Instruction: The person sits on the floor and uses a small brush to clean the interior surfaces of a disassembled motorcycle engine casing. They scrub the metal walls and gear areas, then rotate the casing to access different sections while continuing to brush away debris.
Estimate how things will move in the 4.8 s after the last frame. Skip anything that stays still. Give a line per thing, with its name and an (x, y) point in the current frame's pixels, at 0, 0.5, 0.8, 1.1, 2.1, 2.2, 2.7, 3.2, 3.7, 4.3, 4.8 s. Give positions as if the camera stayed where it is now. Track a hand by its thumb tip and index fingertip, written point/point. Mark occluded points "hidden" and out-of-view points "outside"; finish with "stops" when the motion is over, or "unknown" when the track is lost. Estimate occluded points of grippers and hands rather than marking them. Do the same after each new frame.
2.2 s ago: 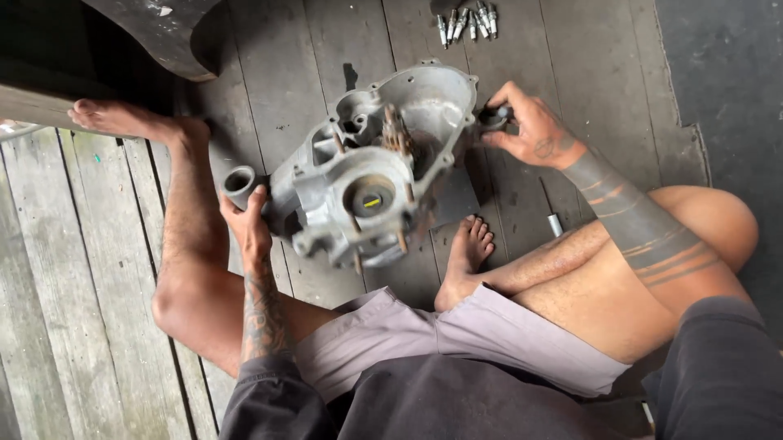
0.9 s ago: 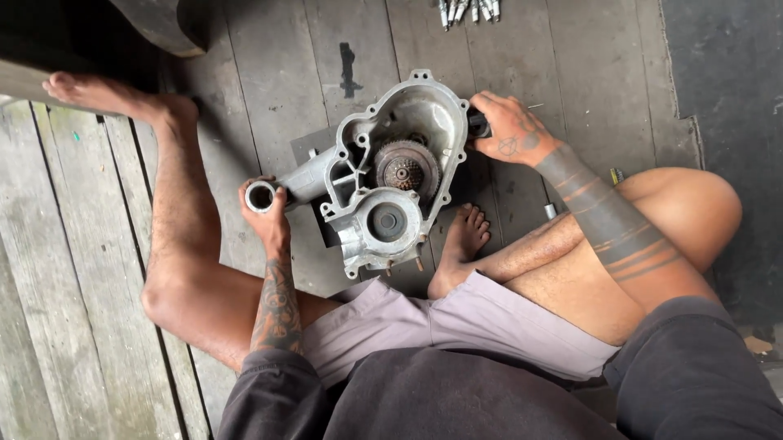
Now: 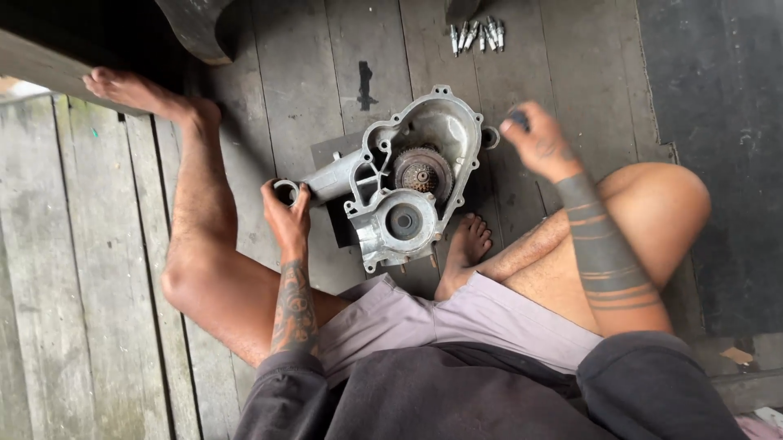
aluminium engine casing: (404, 180) (411, 180) (421, 191) (422, 185) (415, 182) stops
dark-handled small screwdriver: (519, 120) (498, 130) (503, 131) (508, 130) (537, 133) (535, 142) (522, 152) (527, 148) (513, 148) (508, 149) (665, 130)
left hand: (305, 186)/(279, 182) (314, 188)/(285, 178) (389, 200)/(367, 160) (386, 188)/(369, 153) (378, 187)/(357, 152) (379, 186)/(356, 153) (379, 185)/(358, 154) (382, 184)/(359, 151) (384, 183)/(361, 149) (382, 183)/(359, 149) (375, 187)/(357, 148)
right hand: (506, 117)/(513, 113) (493, 132)/(500, 119) (494, 132)/(507, 118) (496, 129)/(505, 122) (520, 132)/(528, 128) (518, 138)/(525, 133) (512, 146)/(512, 144) (511, 140)/(512, 136) (499, 144)/(505, 137) (493, 153)/(492, 148) (635, 134)/(633, 114)

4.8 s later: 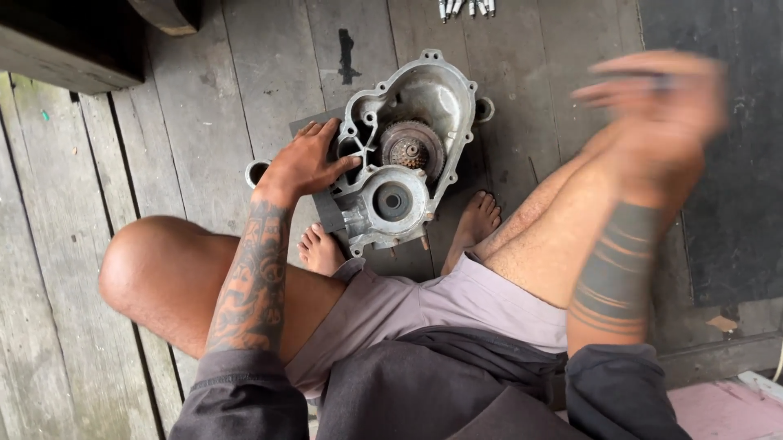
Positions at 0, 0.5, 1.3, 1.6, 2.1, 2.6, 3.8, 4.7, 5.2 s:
aluminium engine casing: (396, 153) (394, 126) (380, 143) (380, 156) (392, 157) (394, 155) stops
dark-handled small screwdriver: (655, 83) (698, 178) (667, 231) (652, 258) hidden hidden hidden hidden hidden
silver-handled pick tool: hidden hidden (588, 202) outside (555, 56) (518, 84) (489, 113) (480, 108) (489, 107)
left hand: (354, 162)/(333, 120) (357, 152)/(337, 111) (337, 155)/(338, 72) (337, 166)/(358, 90) (339, 165)/(361, 94) (350, 168)/(349, 99) stops
right hand: (622, 95)/(620, 74) (658, 205)/(676, 173) (595, 219)/(600, 222) outside (644, 3)/(582, 52) (557, 43)/(529, 80) (485, 106)/(478, 127) (470, 97)/(467, 118) (484, 90)/(480, 118)

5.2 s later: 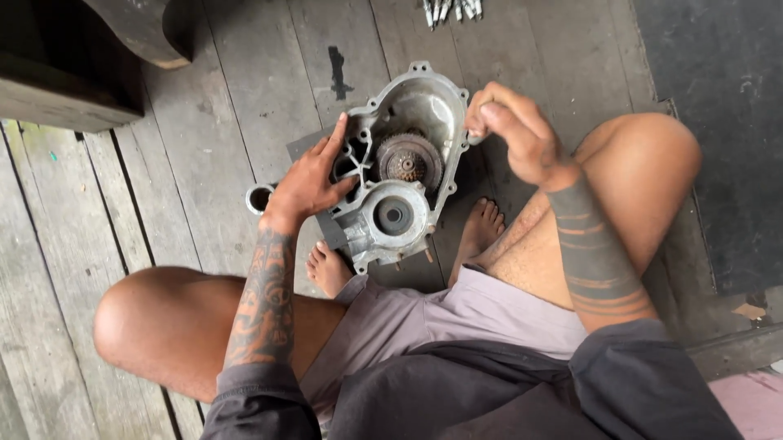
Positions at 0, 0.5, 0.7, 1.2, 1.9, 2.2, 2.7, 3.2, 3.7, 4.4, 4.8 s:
silver-handled pick tool: (482, 121) (485, 119) (483, 114) (472, 129) (486, 121) (471, 128) (470, 128) (475, 119) (499, 125) (484, 118) (490, 118)
right hand: (475, 106)/(473, 132) (477, 136)/(479, 118) (466, 130)/(463, 108) (456, 141)/(464, 132) (467, 137)/(472, 123) (459, 138)/(462, 129) (461, 137)/(462, 129) (464, 129)/(464, 122) (483, 129)/(498, 115) (468, 129)/(478, 116) (462, 125)/(477, 116)

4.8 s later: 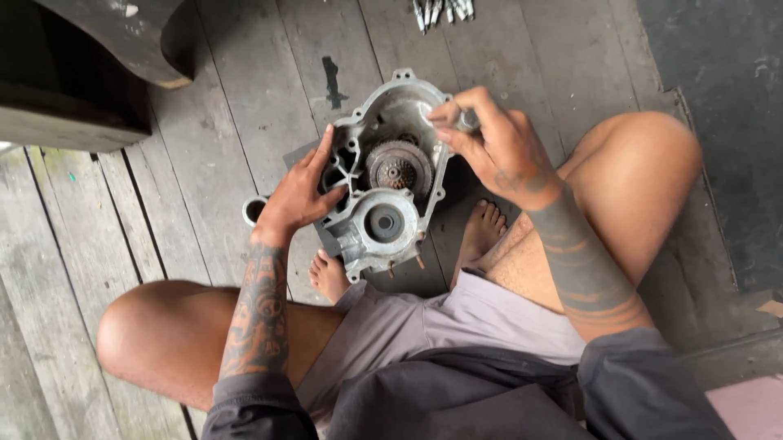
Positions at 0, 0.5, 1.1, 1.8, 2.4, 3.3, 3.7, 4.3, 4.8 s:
silver-handled pick tool: (465, 121) (449, 126) (449, 130) (461, 129) (472, 126) (682, 58) (619, 74) (510, 132) (473, 155)
right hand: (438, 130)/(452, 121) (430, 136)/(443, 126) (441, 140)/(443, 132) (450, 142)/(458, 127) (451, 138)/(460, 126) (751, 79)/(744, 69) (657, 80)/(667, 37) (528, 112)/(537, 93) (464, 158)/(474, 137)

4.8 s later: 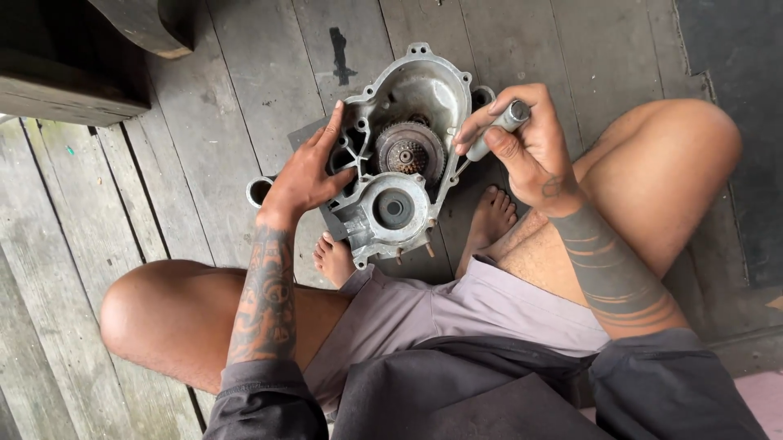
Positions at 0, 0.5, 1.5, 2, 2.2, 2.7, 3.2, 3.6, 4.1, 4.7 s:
silver-handled pick tool: (495, 132) (450, 167) (453, 181) (466, 163) (467, 160) (471, 160) (468, 171) (470, 162) (464, 165) (467, 167)
right hand: (486, 135)/(497, 112) (445, 184)/(450, 171) (445, 190)/(445, 176) (452, 181)/(445, 165) (450, 181)/(452, 160) (455, 184)/(458, 163) (457, 184)/(457, 177) (458, 180)/(455, 171) (453, 187)/(455, 164) (458, 181)/(444, 169)

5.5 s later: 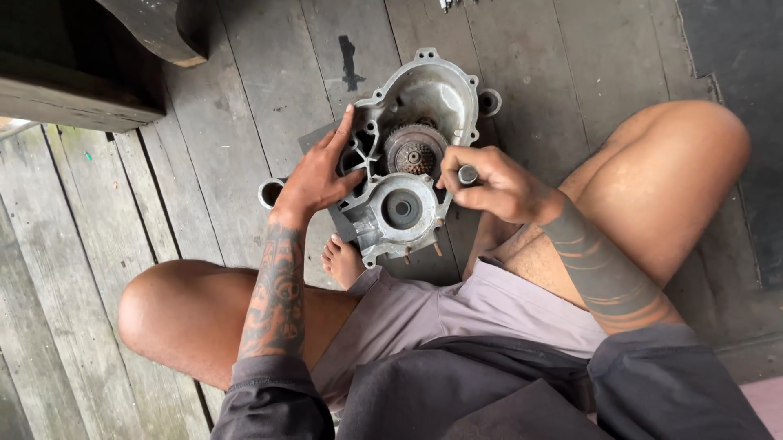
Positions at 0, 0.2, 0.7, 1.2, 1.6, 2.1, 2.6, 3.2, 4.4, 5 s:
silver-handled pick tool: (465, 176) (478, 180) (484, 181) (472, 172) (480, 172) (489, 144) (466, 162) (468, 185) (483, 172) (467, 181)
right hand: (462, 194)/(461, 188) (454, 197)/(461, 182) (463, 201)/(456, 194) (459, 191)/(442, 186) (455, 182)/(450, 188) (462, 166)/(467, 168) (453, 175)/(448, 167) (452, 200)/(457, 187) (458, 187)/(464, 177) (445, 195)/(458, 200)

